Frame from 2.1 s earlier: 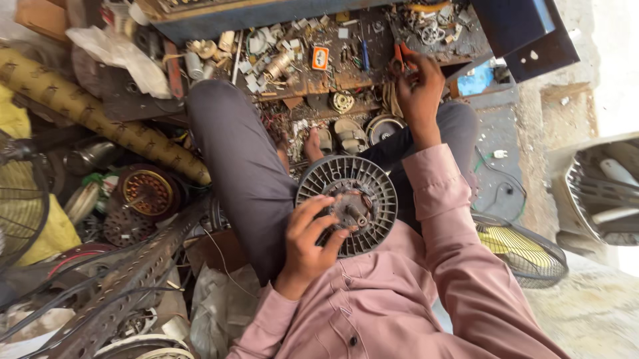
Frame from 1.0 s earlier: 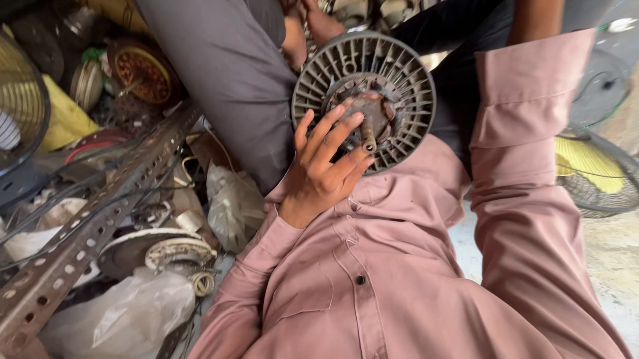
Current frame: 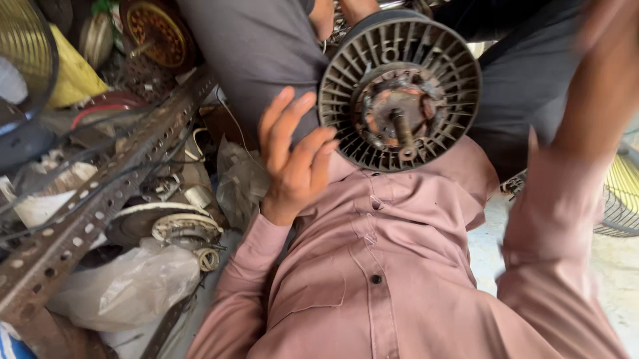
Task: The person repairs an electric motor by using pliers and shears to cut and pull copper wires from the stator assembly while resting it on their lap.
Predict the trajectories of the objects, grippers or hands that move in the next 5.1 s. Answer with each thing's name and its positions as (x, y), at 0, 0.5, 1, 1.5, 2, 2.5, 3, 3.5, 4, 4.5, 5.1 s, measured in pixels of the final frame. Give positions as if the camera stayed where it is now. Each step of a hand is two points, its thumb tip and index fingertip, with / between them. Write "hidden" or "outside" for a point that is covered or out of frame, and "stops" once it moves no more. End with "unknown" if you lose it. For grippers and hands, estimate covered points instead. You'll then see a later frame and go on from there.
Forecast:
motor stator with shaft and copper windings: (399, 112) (404, 110) (407, 108) (408, 108) (408, 106) (407, 106) (407, 107) (410, 107) (414, 106) (408, 108) (406, 108)
left hand: (337, 140)/(332, 130) (372, 127)/(355, 122) (369, 126)/(361, 122) (356, 128)/(366, 120) (355, 130)/(356, 123) (363, 123)/(359, 121) (363, 121)/(361, 107) (334, 121)/(331, 117) (280, 128)/(263, 118) (363, 127)/(357, 113) (362, 124)/(360, 116)
right hand: (502, 72)/(536, 47) (428, 145)/(436, 153) (448, 136)/(462, 141) (444, 138)/(460, 142) (443, 137)/(459, 140) (439, 140)/(456, 141) (439, 140)/(455, 142) (442, 139)/(457, 139) (446, 143)/(461, 141) (450, 145)/(462, 145) (452, 143)/(462, 143)

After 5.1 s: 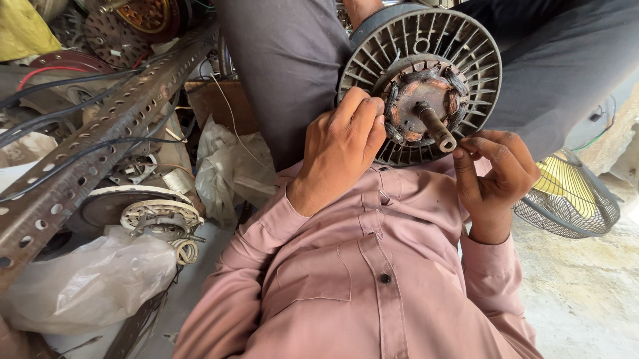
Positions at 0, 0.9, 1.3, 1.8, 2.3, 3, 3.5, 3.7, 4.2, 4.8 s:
motor stator with shaft and copper windings: (423, 104) (423, 104) (429, 105) (452, 139) (442, 152) (441, 150) (441, 95) (435, 95) (422, 97) (418, 98)
left hand: (381, 115)/(380, 106) (287, 125)/(284, 122) (119, 117)/(93, 93) (369, 167)/(334, 87) (448, 200)/(423, 107) (447, 192)/(424, 108) (395, 151)/(386, 87) (384, 134)/(382, 92) (380, 122)/(385, 107) (423, 135)/(428, 121)
right hand: (458, 143)/(469, 143) (453, 141)/(463, 141) (439, 151)/(477, 118) (537, 147)/(520, 123) (432, 170)/(461, 111) (433, 195)/(453, 110) (476, 111)/(477, 97) (442, 110)/(456, 93) (494, 135)/(501, 125) (450, 138)/(461, 136)

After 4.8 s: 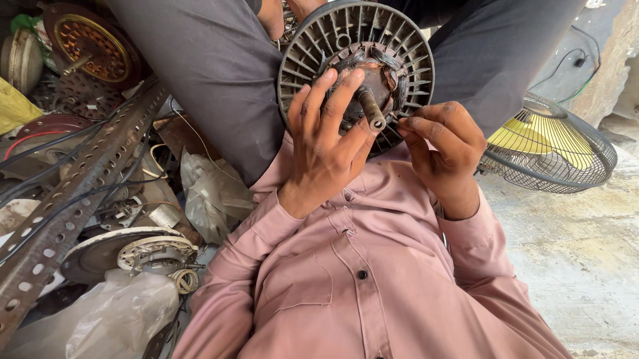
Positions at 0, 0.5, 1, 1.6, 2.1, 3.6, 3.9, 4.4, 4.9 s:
left hand: (375, 126)/(375, 112) (362, 117)/(371, 107) (363, 137)/(351, 125) (358, 134)/(352, 132) (202, 119)/(172, 100) (314, 131)/(295, 116) (328, 126)/(318, 107) (335, 124)/(334, 110) (337, 123)/(338, 113)
right hand: (402, 123)/(409, 120) (406, 122)/(413, 121) (391, 134)/(392, 125) (402, 127)/(409, 122) (465, 94)/(475, 87) (403, 122)/(407, 121) (406, 125)/(409, 124) (390, 128)/(400, 117) (405, 123)/(412, 121)

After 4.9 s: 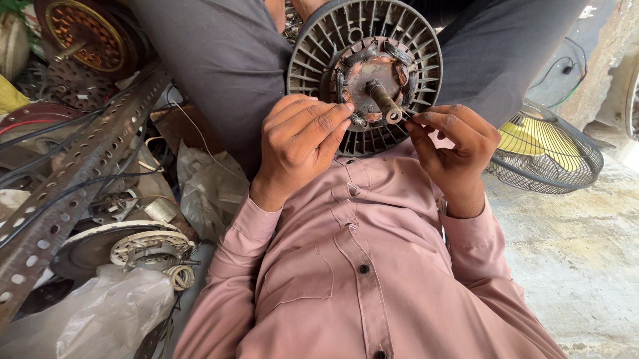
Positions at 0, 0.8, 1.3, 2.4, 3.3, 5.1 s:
left hand: (347, 117)/(349, 106) (341, 103)/(346, 84) (285, 20)/outside (331, 20)/(327, 14) (346, 22)/(338, 19) (369, 27)/(366, 1)
right hand: (411, 120)/(418, 117) (422, 100)/(434, 94) unknown

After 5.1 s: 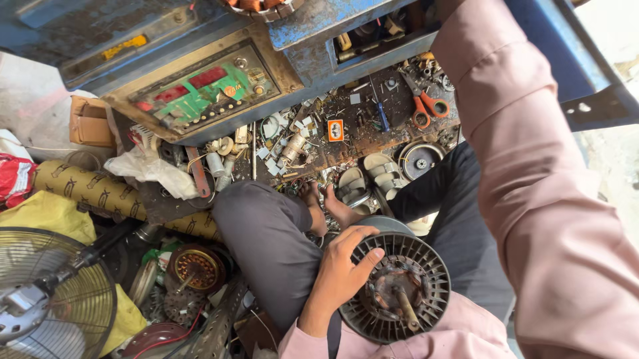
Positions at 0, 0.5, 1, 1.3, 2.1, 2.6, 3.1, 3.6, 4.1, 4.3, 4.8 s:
motor stator with shaft and copper windings: (397, 289) (397, 289) (397, 289) (397, 289) (397, 289) (397, 289) (397, 289) (397, 289) (398, 281) (387, 302) (387, 302)
ribbed dark plastic spool: (393, 281) (393, 285) (394, 286) (392, 287) (394, 288) (394, 288) (393, 290) (394, 294) (384, 309) stops
tin snips with red and yellow handles: hidden hidden (405, 20) (409, 56) (411, 78) (405, 65) (378, 75) (462, 162) (511, 269) (460, 301) outside
left hand: (380, 249)/(375, 232) (382, 252)/(376, 229) (382, 251)/(376, 228) (380, 252)/(374, 231) (382, 251)/(375, 229) (382, 248)/(375, 226) (380, 247)/(373, 226) (389, 257)/(382, 226) (426, 293)/(409, 251) (372, 348)/(385, 270) outside

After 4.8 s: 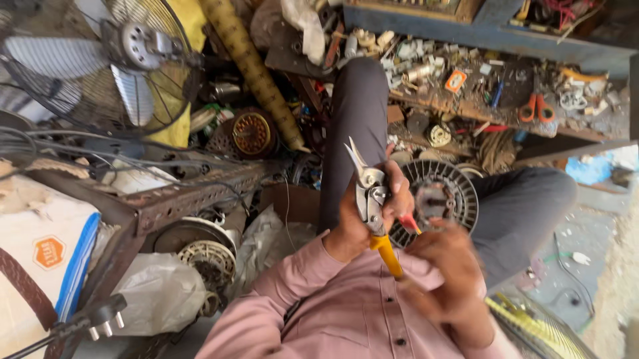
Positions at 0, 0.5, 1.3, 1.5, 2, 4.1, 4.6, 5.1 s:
tin snips with red and yellow handles: (375, 207) (391, 238) (390, 232) (391, 235) (384, 237) (321, 206) (335, 209) (332, 207)
left hand: (357, 169)/(392, 189) (387, 215)/(412, 228) (386, 207)/(407, 217) (380, 213)/(402, 219) (372, 218)/(398, 221) (324, 192)/(320, 198) (321, 188)/(332, 203) (319, 182)/(332, 199)
right hand: (400, 272)/(410, 255) (404, 230)/(417, 221) (405, 220)/(412, 213) (405, 219)/(409, 210) (401, 224)/(407, 211) unknown

